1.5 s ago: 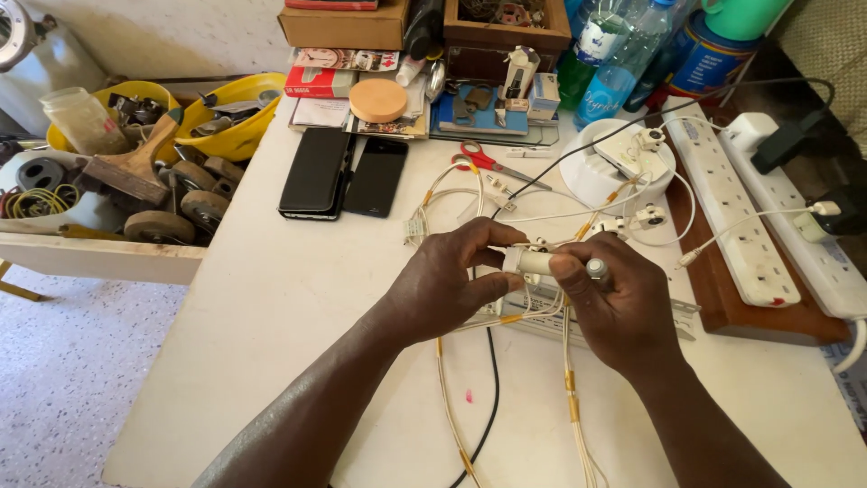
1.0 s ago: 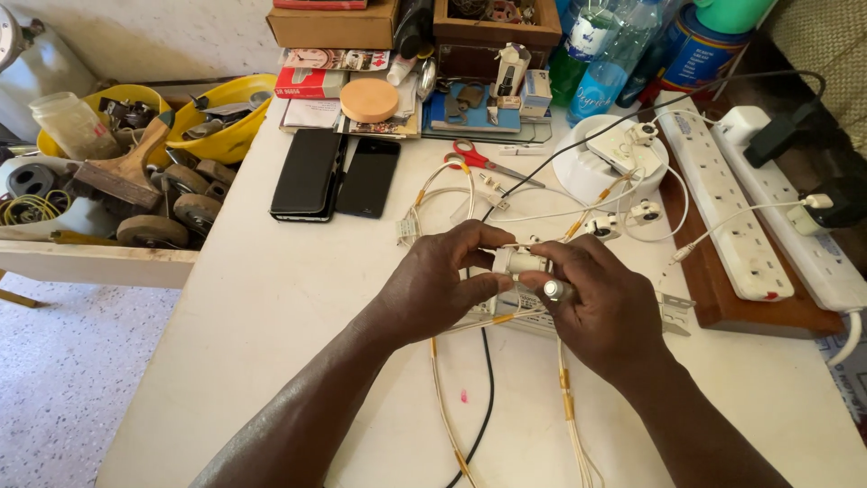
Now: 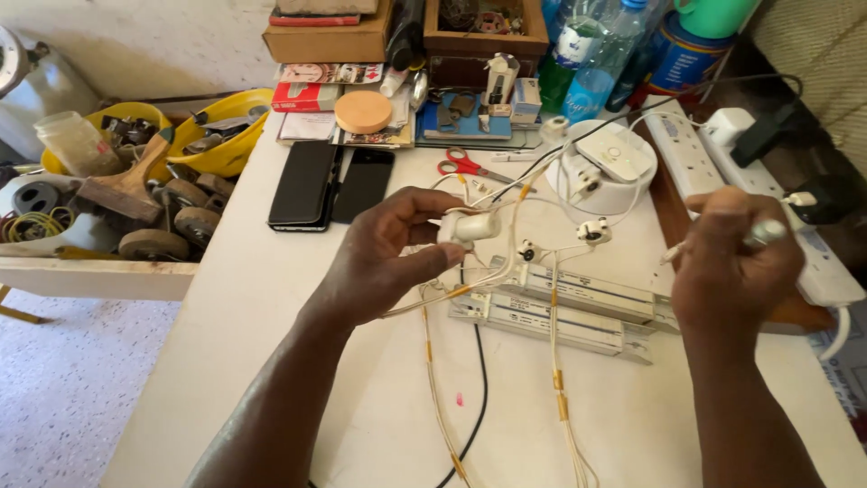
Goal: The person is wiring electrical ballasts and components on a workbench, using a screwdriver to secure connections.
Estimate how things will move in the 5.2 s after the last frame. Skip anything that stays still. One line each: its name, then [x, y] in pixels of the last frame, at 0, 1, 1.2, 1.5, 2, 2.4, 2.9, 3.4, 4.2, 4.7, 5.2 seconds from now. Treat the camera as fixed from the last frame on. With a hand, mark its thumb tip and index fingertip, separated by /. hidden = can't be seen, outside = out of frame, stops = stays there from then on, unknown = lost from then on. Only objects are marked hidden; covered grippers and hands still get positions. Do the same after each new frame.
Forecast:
clear-handled screwdriver: [732, 241] [643, 222] [645, 222] [651, 219] [642, 218] [632, 223] [632, 223] [632, 225] [487, 319] [497, 307] [549, 222]
white starter and holder with taped wires: [469, 228] [363, 176] [364, 175] [384, 183] [481, 300] [555, 389] stops
black charger cable: [512, 184] [512, 184] [512, 184] [512, 184] [512, 184] [512, 184] [502, 193] [500, 150] [448, 87] outside [695, 44]
left hand: [460, 254]/[459, 212] [350, 193]/[354, 161] [349, 194]/[353, 163] [369, 200]/[374, 168] [445, 284]/[458, 257] [437, 170]/[449, 159] [491, 202]/[484, 193] [503, 161]/[499, 162] [457, 116]/[453, 116] outside [737, 50]/[723, 42]
right hand: [733, 193]/[693, 211] [624, 227]/[616, 242] [625, 227]/[618, 246] [631, 222]/[627, 237] [621, 222]/[617, 227] [616, 224]/[612, 221] [618, 226]/[610, 217] [616, 221]/[611, 219] [498, 342]/[505, 311] [489, 335]/[488, 290] [503, 195]/[510, 248]

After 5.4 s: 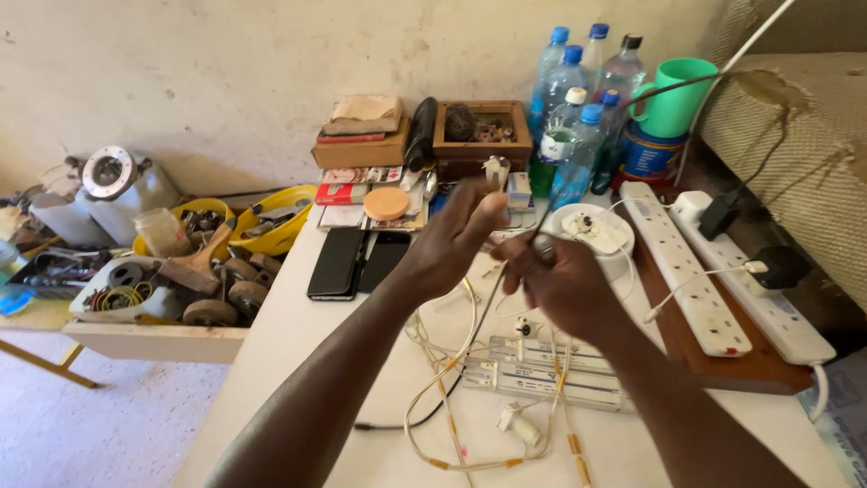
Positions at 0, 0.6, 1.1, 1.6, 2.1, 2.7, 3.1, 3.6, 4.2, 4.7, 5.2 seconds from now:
clear-handled screwdriver: [543, 249] [635, 100] [746, 84] outside [771, 231] [619, 352] [559, 351] [598, 312] [614, 336] [608, 236] [605, 234]
black charger cable: [531, 241] [579, 105] [657, 80] outside outside stops
thin white charging cable: [631, 282] [631, 282] [631, 282] [631, 282] [631, 282] [631, 282] [631, 282] [604, 305] [627, 332] [619, 338] [619, 338]
left hand: [504, 199]/[508, 195] [480, 330]/[479, 325] [486, 208]/[468, 247] [484, 259]/[481, 232] [464, 362]/[472, 349] [444, 350]/[441, 350] [390, 340]/[388, 340] [398, 341]/[396, 319] [400, 341]/[398, 319] [405, 340]/[403, 319] [407, 340]/[407, 319]
right hand: [509, 246]/[502, 265] [587, 67]/[563, 98] [703, 38]/[661, 67] outside [724, 234]/[704, 228] [597, 365]/[600, 350] [544, 360]/[537, 350] [596, 321]/[601, 323] [596, 343]/[630, 367] [593, 246]/[607, 218] [583, 248]/[616, 222]

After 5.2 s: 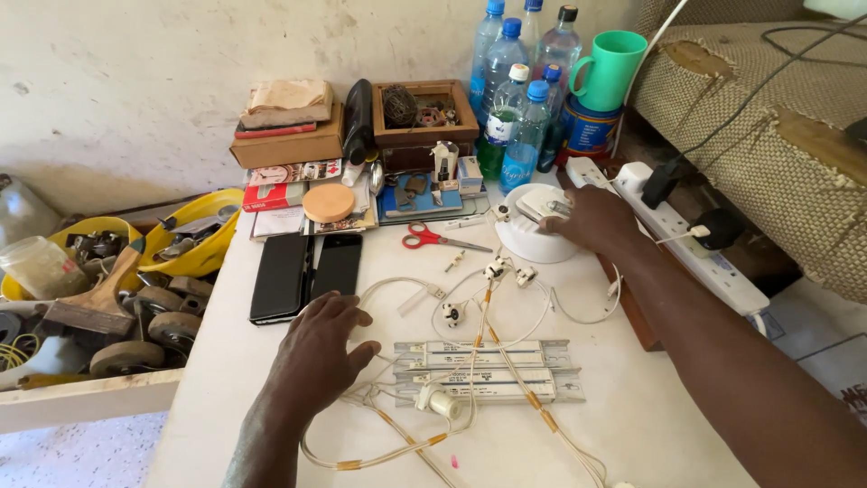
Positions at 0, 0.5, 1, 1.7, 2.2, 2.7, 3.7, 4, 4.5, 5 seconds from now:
clear-handled screwdriver: [557, 209] [548, 239] [554, 227] hidden hidden hidden [500, 91] [502, 85] [562, 216] [543, 277]
small bottle with light blue cap and label: [524, 141] [524, 141] [524, 141] [524, 139] [549, 121] [560, 132] stops
white-capped bottle of green liquid: [501, 126] [501, 126] [501, 126] [501, 126] [501, 126] [501, 126] [499, 145] [499, 139] [509, 142] [509, 142]
left hand: [374, 348]/[369, 324] [376, 348]/[371, 323] [378, 349]/[371, 325] [379, 355]/[374, 328] [385, 355]/[379, 330] [385, 357]/[380, 333] [381, 361]/[375, 339] [379, 359]/[372, 338] [376, 330]/[375, 318] [429, 362]/[443, 348]
right hand: [539, 225]/[565, 196] [553, 245]/[542, 231] [570, 236]/[553, 221] [504, 125]/[552, 90] [546, 105]/[578, 95] [547, 124]/[597, 97] [486, 98]/[500, 88] [489, 86]/[509, 76] [538, 226]/[566, 245] [526, 287]/[565, 290]

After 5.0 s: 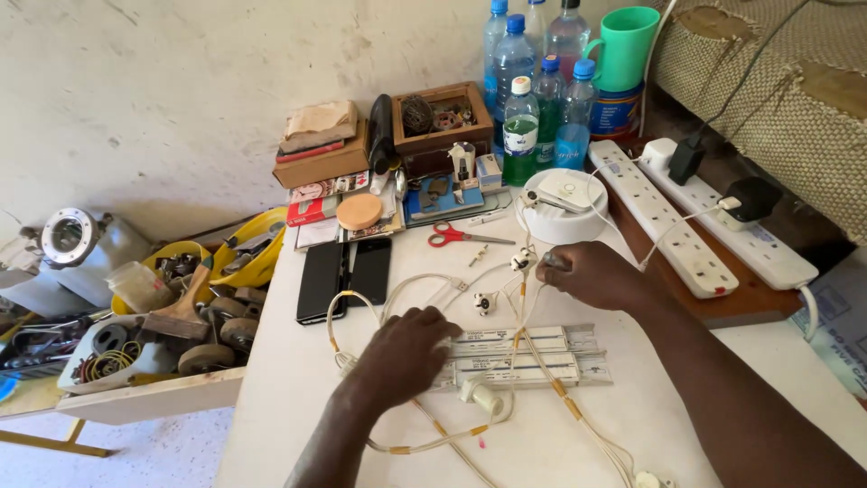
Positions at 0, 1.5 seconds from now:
left hand: [446, 347]/[461, 334] [431, 160]/[434, 161]
right hand: [537, 272]/[575, 273] [548, 275]/[553, 280]

